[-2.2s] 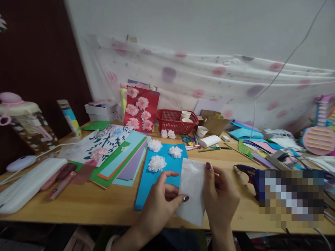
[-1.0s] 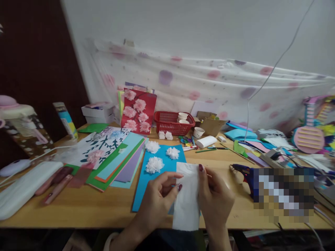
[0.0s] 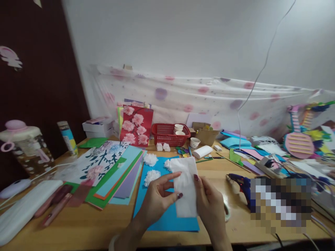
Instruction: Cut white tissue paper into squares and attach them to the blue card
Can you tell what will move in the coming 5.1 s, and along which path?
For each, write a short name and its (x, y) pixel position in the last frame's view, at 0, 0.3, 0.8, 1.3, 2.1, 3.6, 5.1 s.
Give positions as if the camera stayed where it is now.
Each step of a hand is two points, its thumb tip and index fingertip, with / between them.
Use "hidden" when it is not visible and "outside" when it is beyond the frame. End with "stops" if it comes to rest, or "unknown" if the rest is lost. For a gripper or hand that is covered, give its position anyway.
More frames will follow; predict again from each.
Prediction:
white tissue paper: (185, 186) (180, 190) (173, 188) (178, 211) (159, 182) (161, 187) (157, 195)
scissors with pale handles: (226, 210) (226, 210) (226, 210) (226, 210) (213, 194) (193, 232) (185, 228)
left hand: (184, 194)/(183, 175) (187, 197)/(186, 185) (176, 194)/(172, 175) (176, 219)/(183, 199) (160, 186)/(154, 177) (164, 202)/(160, 188) (160, 211)/(150, 171)
right hand: (196, 176)/(194, 191) (190, 180)/(186, 191) (185, 188)/(181, 199) (188, 176)/(190, 191) (212, 195)/(213, 199) (207, 217)/(176, 231) (200, 225)/outside

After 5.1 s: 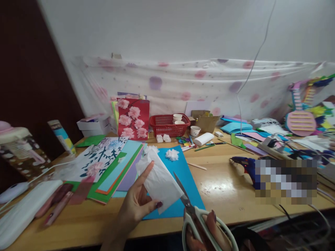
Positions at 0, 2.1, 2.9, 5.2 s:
white tissue paper: (160, 183) (177, 195) (178, 197) (182, 189)
scissors with pale handles: (193, 213) (203, 214) hidden (202, 191)
left hand: (164, 199)/(151, 162) (177, 219)/(167, 171) (179, 218)/(167, 172) (173, 180)/(170, 173)
right hand: (207, 209)/(196, 244) (213, 205)/(190, 229) unknown

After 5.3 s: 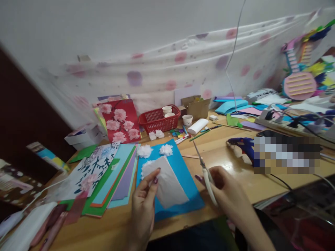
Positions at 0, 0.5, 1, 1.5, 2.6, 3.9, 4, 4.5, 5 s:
white tissue paper: (166, 183) (168, 182) (174, 188) (179, 197) (175, 188) (174, 190) (173, 190) (172, 189) (171, 193)
scissors with pale handles: (206, 174) (212, 164) (223, 172) stops
left hand: (157, 178)/(156, 170) (162, 177)/(146, 160) (169, 175)/(172, 178) (170, 192)/(173, 191) (169, 207)/(170, 197) (156, 191)/(169, 195) (156, 191)/(169, 195) (162, 195)/(175, 211) (160, 194)/(175, 213)
right hand: (199, 177)/(204, 180) (206, 172)/(204, 167) (178, 181)/(176, 178) (175, 189)/(173, 187) (181, 188)/(186, 192) (183, 191)/(182, 199) (181, 193)/(183, 200) stops

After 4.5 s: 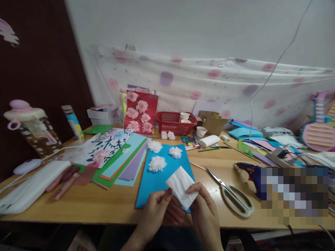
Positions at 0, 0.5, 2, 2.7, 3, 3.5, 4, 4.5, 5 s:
white tissue paper: (182, 188) (179, 190) (187, 194) (187, 204) (187, 201) (186, 202) (176, 188) (163, 169) (162, 169)
scissors with pale handles: (228, 190) (228, 190) (228, 190) (228, 190) (228, 190) (228, 190) (220, 184) (226, 190) (193, 207)
left hand: (174, 188)/(179, 207) (173, 187)/(179, 209) (185, 205)/(182, 204) (174, 203)/(175, 202) (175, 207)/(181, 214) (177, 202)/(184, 202) (172, 192)/(168, 184) (158, 181)/(158, 168) (158, 184)/(155, 168)
right hand: (190, 192)/(190, 198) (188, 193)/(188, 199) (185, 203)/(185, 186) (192, 201)/(192, 204) (193, 199)/(191, 204) (192, 195)/(189, 201) (220, 184)/(217, 187) (228, 192)/(227, 195) (216, 206)/(185, 219)

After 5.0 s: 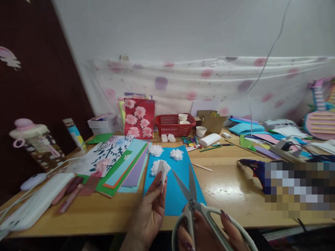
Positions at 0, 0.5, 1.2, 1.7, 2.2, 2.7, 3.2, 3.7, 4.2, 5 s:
white tissue paper: (163, 173) (163, 173) (164, 175) (165, 175) (164, 175) (160, 175) (171, 186) (171, 185) (169, 183) (177, 191)
scissors with pale handles: (196, 209) (187, 214) (190, 211) (192, 209) (193, 209) (196, 211) (197, 211) (196, 212) (194, 212) (199, 214)
left hand: (160, 188)/(157, 173) (160, 188)/(157, 173) (161, 191)/(159, 175) (160, 192)/(159, 176) (160, 192)/(159, 175) (161, 187)/(154, 174) (171, 200)/(167, 185) (169, 197)/(159, 171) (166, 196)/(157, 169) (176, 204)/(168, 175)
right hand: (217, 206)/(188, 222) (206, 215)/(184, 236) unknown

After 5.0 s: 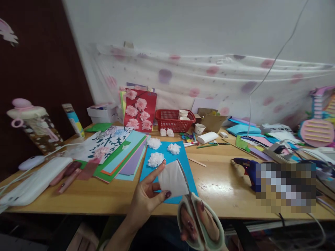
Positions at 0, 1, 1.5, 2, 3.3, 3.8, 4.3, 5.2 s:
white tissue paper: (173, 180) (180, 192) (177, 197) (177, 189) (174, 185) (157, 175) (160, 173) (173, 186)
scissors with pale handles: (192, 202) (219, 183) (219, 183) (219, 183) (219, 183) (218, 182) (219, 176) (224, 179)
left hand: (172, 191)/(166, 166) (174, 203)/(177, 176) (171, 189)/(165, 169) (169, 188)/(167, 180) (171, 188)/(167, 185) (161, 178)/(157, 182) (159, 176)/(155, 181) (174, 185)/(171, 189)
right hand: (198, 198)/(186, 221) (187, 191)/(179, 189) (183, 195)/(179, 192) (190, 193)/(181, 194) (173, 196)/(168, 199) (222, 187)/(222, 186) (222, 183)/(221, 183) (180, 191)/(169, 196)

